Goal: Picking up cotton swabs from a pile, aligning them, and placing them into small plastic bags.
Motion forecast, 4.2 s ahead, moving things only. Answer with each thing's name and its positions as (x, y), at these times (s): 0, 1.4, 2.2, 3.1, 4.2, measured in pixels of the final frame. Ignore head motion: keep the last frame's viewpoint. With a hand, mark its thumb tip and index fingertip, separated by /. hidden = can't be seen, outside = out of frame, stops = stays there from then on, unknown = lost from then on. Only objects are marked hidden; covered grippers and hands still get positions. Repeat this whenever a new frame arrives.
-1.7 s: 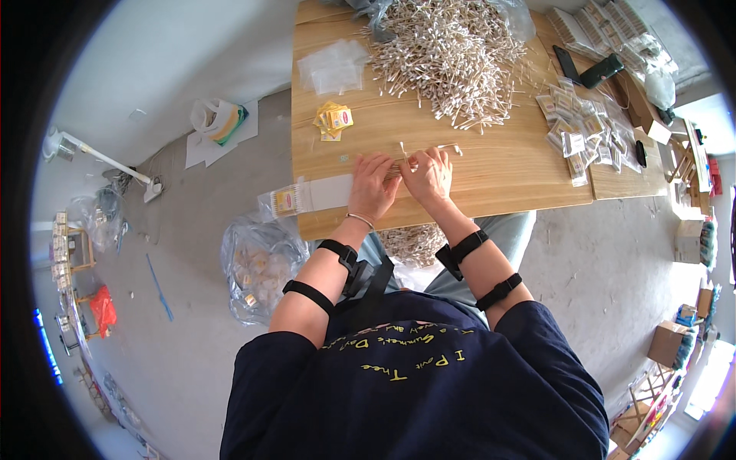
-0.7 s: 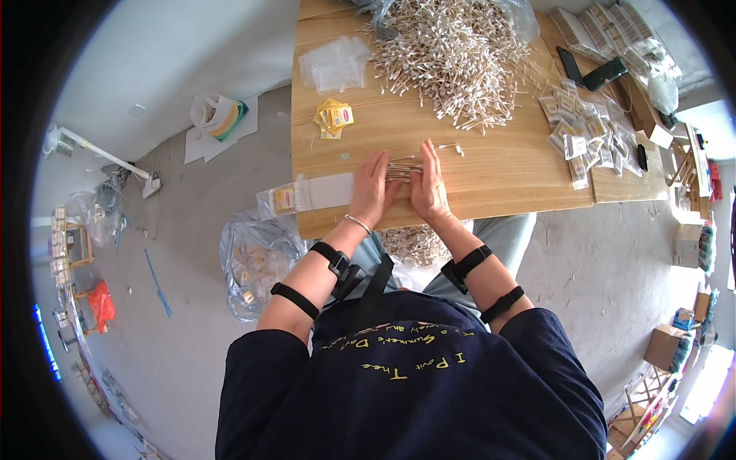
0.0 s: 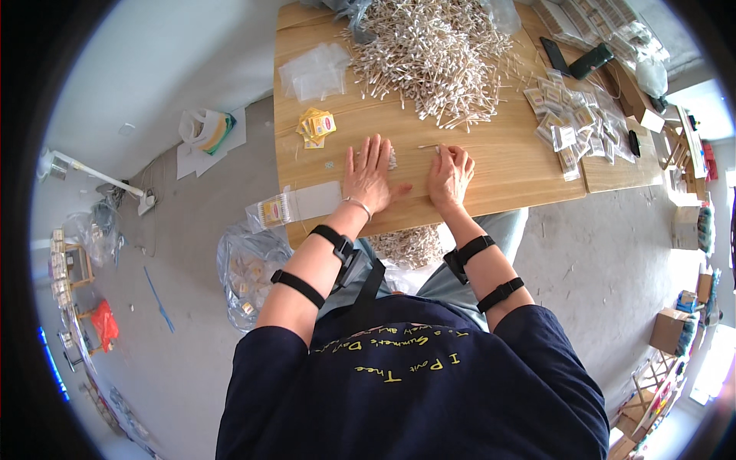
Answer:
bunch of aligned cotton swabs: (377, 159) (380, 176) stops
single cotton swab: (434, 146) (430, 201) hidden hidden hidden
left hand: (410, 186)/(384, 140) (385, 185)/(369, 156) stops
right hand: (436, 157)/(442, 145) (439, 191)/(439, 188) (414, 165)/(422, 135) (412, 145)/(407, 128) (413, 128)/(413, 123)

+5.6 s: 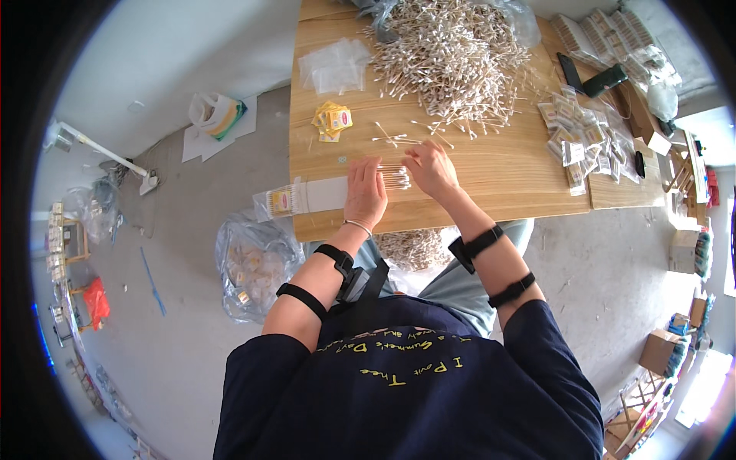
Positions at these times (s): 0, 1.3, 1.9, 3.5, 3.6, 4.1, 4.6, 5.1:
bunch of aligned cotton swabs: (392, 177) (390, 179) (383, 176) (380, 185) (380, 185) (378, 183) stops
left hand: (378, 174)/(379, 158) (365, 172)/(357, 149) (358, 165)/(357, 147) (347, 165)/(355, 147) (347, 165)/(354, 147) (367, 193)/(365, 174) (382, 223)/(375, 193) (384, 218)/(373, 187)
right hand: (406, 162)/(407, 156) (405, 160)/(401, 156) (399, 156)/(401, 141) (374, 208)/(390, 166) stops

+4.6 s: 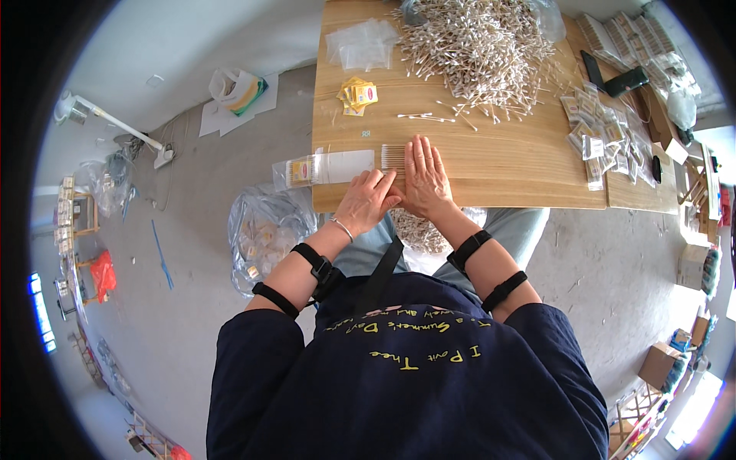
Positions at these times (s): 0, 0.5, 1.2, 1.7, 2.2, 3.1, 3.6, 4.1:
left hand: (400, 200)/(394, 170) (402, 195)/(393, 164) (403, 186)/(393, 158) (404, 182)/(393, 159) (402, 179)/(393, 154) (394, 171)/(391, 148) (392, 172)/(392, 149) (379, 157)/(374, 139)

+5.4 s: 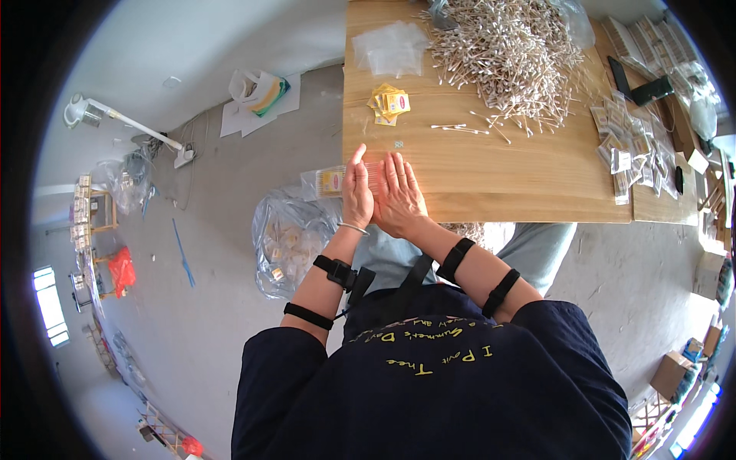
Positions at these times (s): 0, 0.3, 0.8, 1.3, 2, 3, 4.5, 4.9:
bunch of aligned cotton swabs: (377, 176) (374, 176) (373, 179) (372, 179) (359, 179) (343, 181) (334, 180) (334, 180)
small plastic bag with yellow label: (329, 182) (329, 182) (329, 182) (329, 182) (346, 179) (338, 182) (330, 181) (330, 181)
small bunch of cotton swabs: (451, 127) (451, 127) (451, 127) (451, 127) (451, 127) (451, 127) (441, 167) (458, 175)
left hand: (359, 162)/(362, 147) (356, 166)/(362, 151) (348, 161)/(359, 145) (354, 164)/(355, 147) (329, 166)/(342, 158) (303, 172)/(329, 153) (432, 172)/(433, 155) (445, 177)/(447, 171)

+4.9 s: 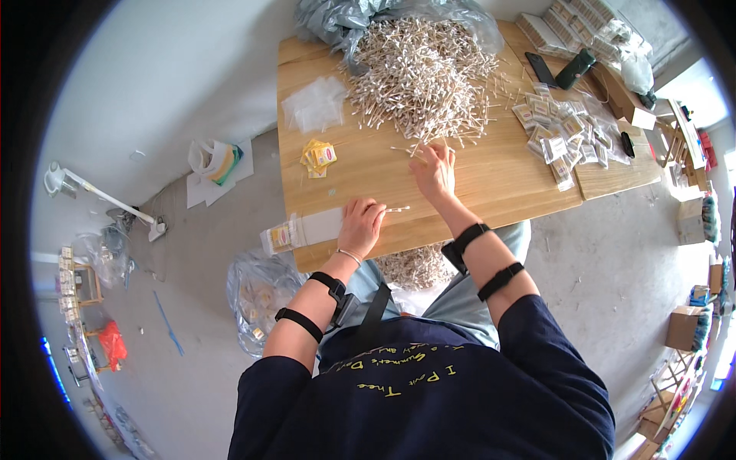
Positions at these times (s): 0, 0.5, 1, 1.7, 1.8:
left hand: (383, 214)/(383, 209) (379, 214)/(380, 207) (380, 213)/(382, 208) (384, 213)/(377, 198) (384, 213)/(372, 194)
right hand: (415, 164)/(417, 148) (401, 163)/(399, 145) (390, 183)/(385, 164) (382, 177)/(384, 171) (387, 177)/(387, 171)

